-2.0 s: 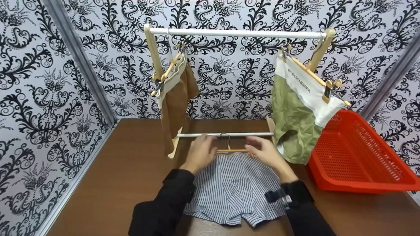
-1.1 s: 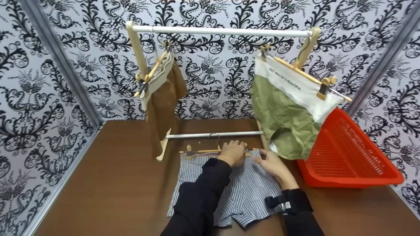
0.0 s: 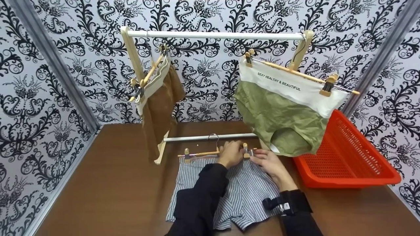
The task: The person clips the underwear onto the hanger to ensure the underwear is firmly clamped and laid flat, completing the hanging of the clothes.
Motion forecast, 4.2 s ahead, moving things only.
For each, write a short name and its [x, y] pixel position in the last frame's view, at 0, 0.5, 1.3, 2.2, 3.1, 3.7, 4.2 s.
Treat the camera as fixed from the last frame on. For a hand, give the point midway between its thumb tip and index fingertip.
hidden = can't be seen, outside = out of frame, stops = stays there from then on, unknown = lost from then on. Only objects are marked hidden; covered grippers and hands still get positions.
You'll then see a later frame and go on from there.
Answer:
left hand: [246, 149] [247, 147] [249, 144] [246, 136] [247, 137] [248, 140] [249, 143]
right hand: [253, 157] [254, 155] [252, 154] [252, 154] [253, 150] [256, 148] [258, 147]

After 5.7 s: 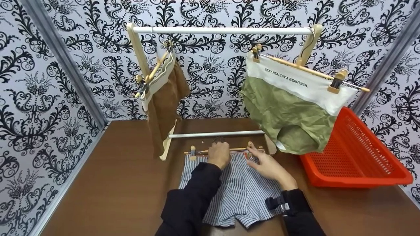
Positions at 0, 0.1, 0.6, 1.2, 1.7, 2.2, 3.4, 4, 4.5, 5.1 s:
striped boxer shorts: [235, 187] [235, 187] [235, 187] [235, 187] [237, 186] [247, 170] [246, 157] [243, 147] [236, 124] hidden
wooden clip hanger: [230, 149] [231, 149] [231, 151] [231, 152] [229, 147] [242, 132] [246, 115] [242, 104] [238, 78] hidden
left hand: [228, 153] [227, 152] [227, 151] [226, 151] [226, 150] [240, 131] [230, 111] [231, 92] [228, 65] unknown
right hand: [249, 156] [249, 158] [250, 162] [250, 162] [262, 146] [267, 139] [266, 126] [258, 122] [248, 97] unknown

